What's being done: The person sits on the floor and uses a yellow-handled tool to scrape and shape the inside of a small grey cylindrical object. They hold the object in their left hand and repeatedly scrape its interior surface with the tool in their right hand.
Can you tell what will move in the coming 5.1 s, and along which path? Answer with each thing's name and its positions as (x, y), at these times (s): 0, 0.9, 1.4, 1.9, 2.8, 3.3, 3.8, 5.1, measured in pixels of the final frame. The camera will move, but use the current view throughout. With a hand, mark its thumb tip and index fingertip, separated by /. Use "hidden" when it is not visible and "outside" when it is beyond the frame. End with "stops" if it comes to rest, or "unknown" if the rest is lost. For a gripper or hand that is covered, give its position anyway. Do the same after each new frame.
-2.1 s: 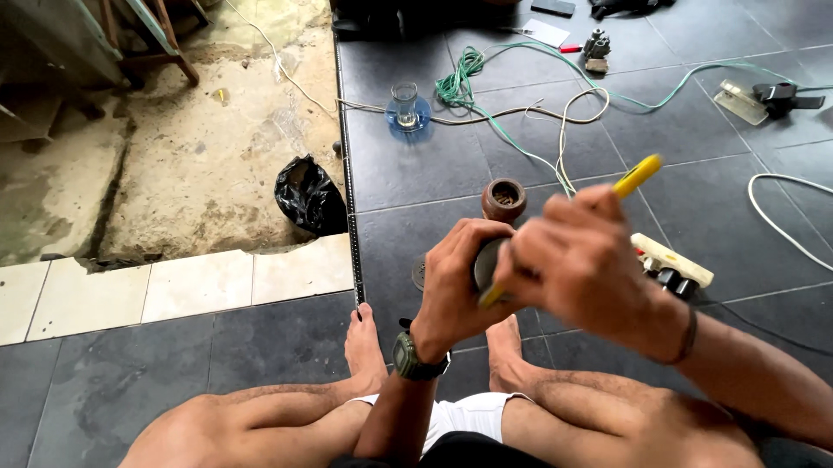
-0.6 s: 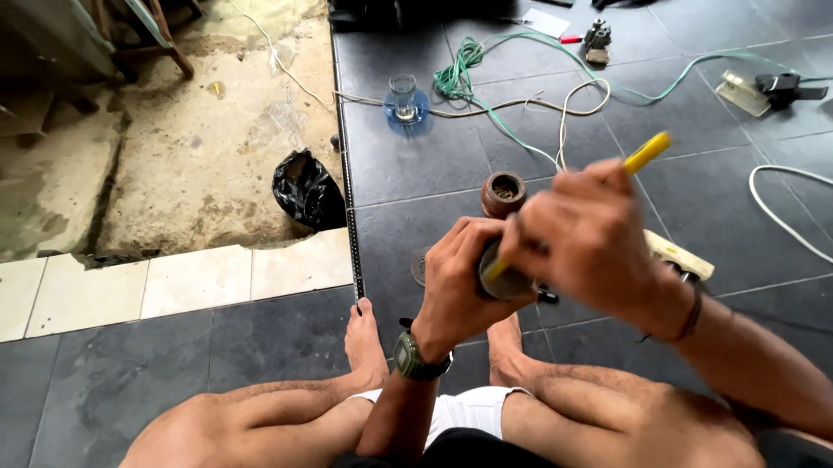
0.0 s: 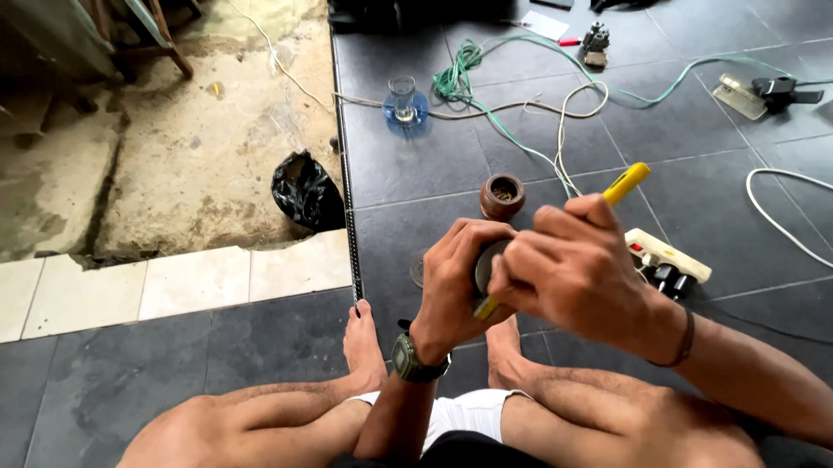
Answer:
grey metal piston: (487, 269) (494, 273) (500, 277) (488, 274) (505, 267) (455, 237) (565, 178) (565, 171)
yellow-handled wire brush: (562, 241) (595, 219) (603, 202) (567, 247) (595, 224) (507, 253) (604, 223) (612, 228)
left hand: (538, 280)/(512, 241) (535, 284)/(510, 240) (533, 287)/(512, 245) (522, 279)/(509, 246) (545, 272)/(520, 231) (486, 257)/(466, 196) (355, 268)/(378, 286) (398, 281)/(407, 292)
right hand: (498, 236)/(539, 271) (527, 221)/(572, 258) (535, 205)/(582, 245) (504, 247)/(546, 279) (526, 220)/(576, 261) (459, 297)/(453, 208) (543, 227)/(556, 186) (544, 224)/(547, 149)

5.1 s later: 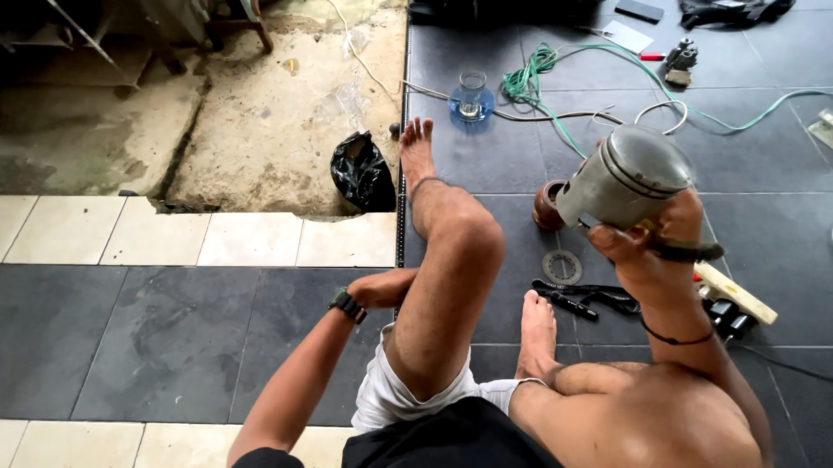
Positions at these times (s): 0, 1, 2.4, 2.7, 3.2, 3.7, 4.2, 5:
grey metal piston: (625, 178) (605, 184) (608, 191) (608, 189) (592, 191) (590, 176) (494, 231) (450, 269)
yellow-handled wire brush: (666, 242) (648, 242) (652, 250) (655, 250) (636, 244) (638, 242) (564, 270) (562, 255)
left hand: (431, 270)/(438, 282) (432, 293)/(439, 308) (422, 285)/(425, 301) (419, 297)/(425, 311) (407, 263)/(413, 275) (388, 241)/(393, 200) (548, 306)/(523, 140) (482, 290)/(467, 241)
right hand: (594, 228)/(609, 155) (574, 235)/(599, 202) (580, 235)/(601, 197) (579, 237)/(600, 193) (566, 242)/(589, 196) (545, 244)/(593, 143) (492, 262)/(512, 182) (522, 231)/(551, 276)

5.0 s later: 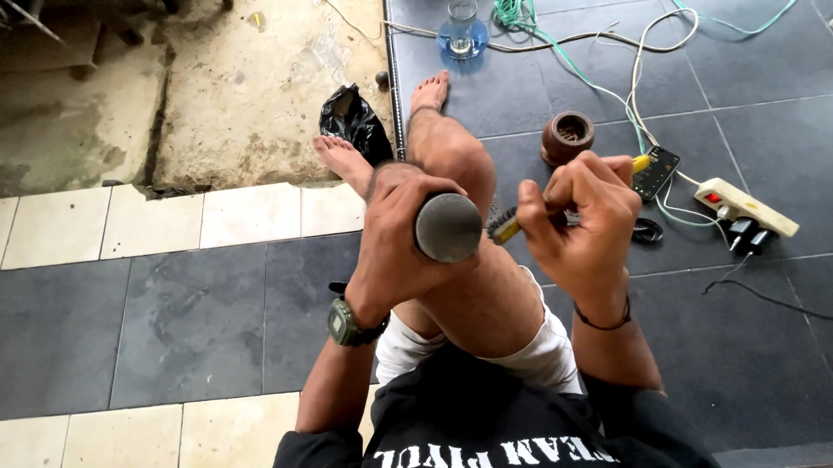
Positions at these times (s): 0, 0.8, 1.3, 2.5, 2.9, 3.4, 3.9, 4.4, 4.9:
grey metal piston: (448, 227) (449, 243) (462, 251) (460, 251) (464, 248) (456, 249) (464, 251) stops
yellow-handled wire brush: (570, 198) (541, 182) (544, 201) (546, 190) (545, 181) (528, 214) (555, 184) (547, 203) (557, 186)
left hand: (484, 246)/(463, 194) (483, 251)/(459, 214) (488, 247)/(473, 220) (487, 254)/(470, 216) (483, 265)/(469, 216) (483, 253)/(470, 216) (490, 259)/(470, 216) stops
right hand: (523, 176)/(559, 222) (475, 187)/(512, 224) (478, 201)/(516, 239) (487, 189)/(526, 223) (478, 194)/(521, 227) (464, 213)/(510, 246) (491, 190)/(531, 224) (489, 200)/(528, 234) (495, 190)/(533, 226)

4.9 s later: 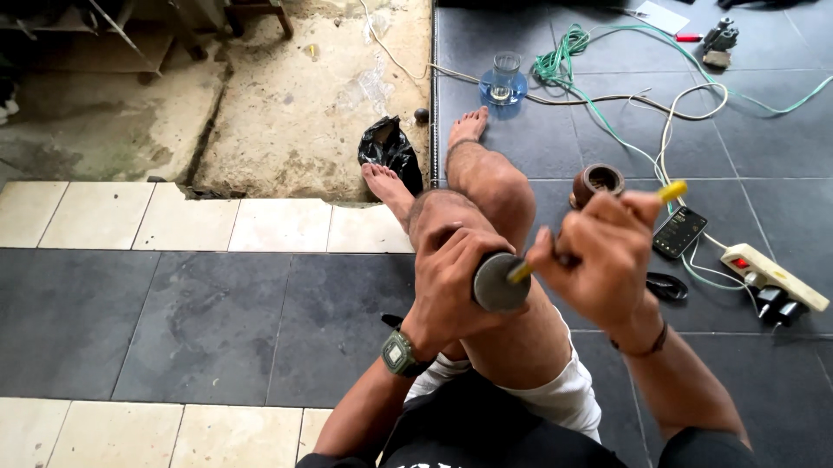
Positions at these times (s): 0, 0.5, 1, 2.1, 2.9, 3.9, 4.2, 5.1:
yellow-handled wire brush: (597, 231) (586, 250) (608, 215) (594, 211) (585, 243) (579, 255) (594, 239) (585, 231)
right hand: (538, 229)/(571, 266) (530, 242)/(562, 279) (548, 206)/(578, 243) (522, 217)/(557, 251) (522, 242)/(558, 274) (521, 254)/(555, 293) (529, 235)/(562, 276) (529, 228)/(560, 264)

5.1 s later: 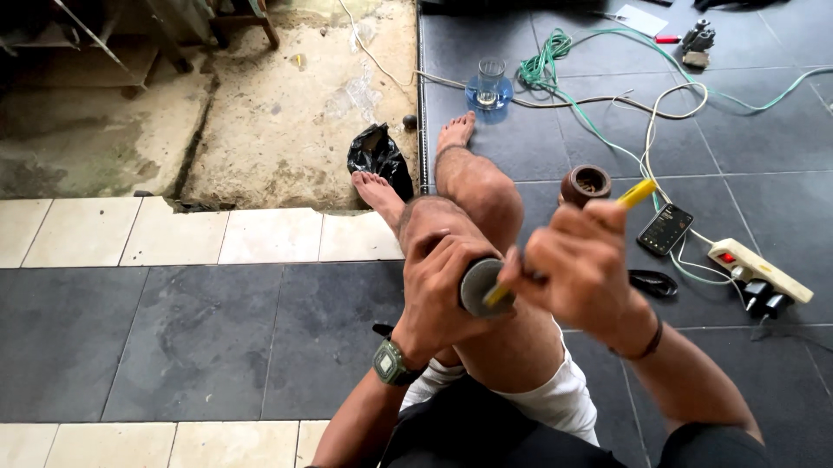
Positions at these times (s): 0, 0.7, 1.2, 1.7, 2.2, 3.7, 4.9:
yellow-handled wire brush: (569, 243) (553, 252) (573, 223) (551, 253) (576, 215) (572, 230) (581, 219)
right hand: (513, 242)/(546, 276) (493, 251)/(524, 281) (501, 233)/(534, 261) (488, 256)/(516, 281) (512, 222)/(542, 255) (514, 231)/(547, 264) (523, 223)/(556, 258)

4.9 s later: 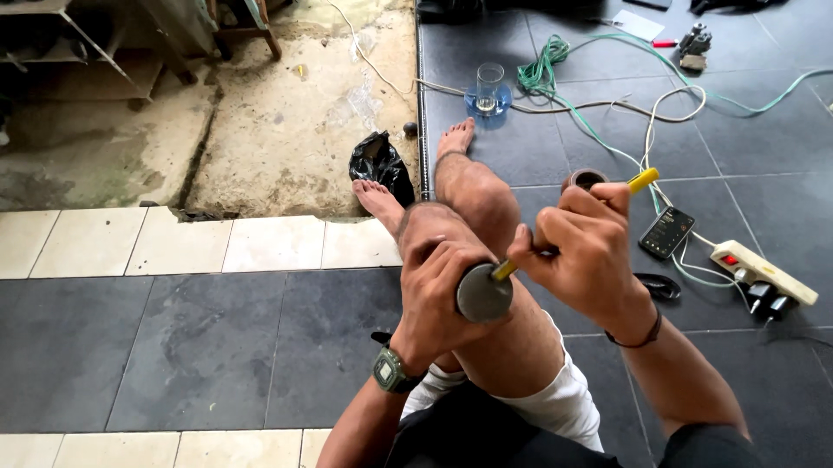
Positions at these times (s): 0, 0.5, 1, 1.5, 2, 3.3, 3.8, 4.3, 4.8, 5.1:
grey metal piston: (484, 294) (477, 293) (482, 295) (484, 291) (475, 291) (473, 291) (478, 290) (474, 290) (469, 287) (468, 288)
yellow-handled wire brush: (575, 224) (561, 259) (596, 226) (567, 233) (555, 259) (551, 258) (561, 214) hidden hidden hidden
left hand: (503, 306)/(494, 261) (499, 290)/(493, 261) (505, 308)/(492, 263) (502, 305)/(494, 261) (499, 284)/(492, 260) (499, 296)/(490, 259) (501, 301)/(488, 259) (502, 301)/(486, 258) (494, 297)/(480, 258) (498, 295)/(478, 257)
right hand: (518, 228)/(551, 262) (500, 262)/(534, 293) (543, 216)/(568, 253) (514, 238)/(548, 270) (499, 259)/(532, 290) (500, 256)/(535, 287) (539, 209)/(550, 233) (531, 207)/(518, 212) (546, 226)/(531, 234) (565, 260)/(550, 268)

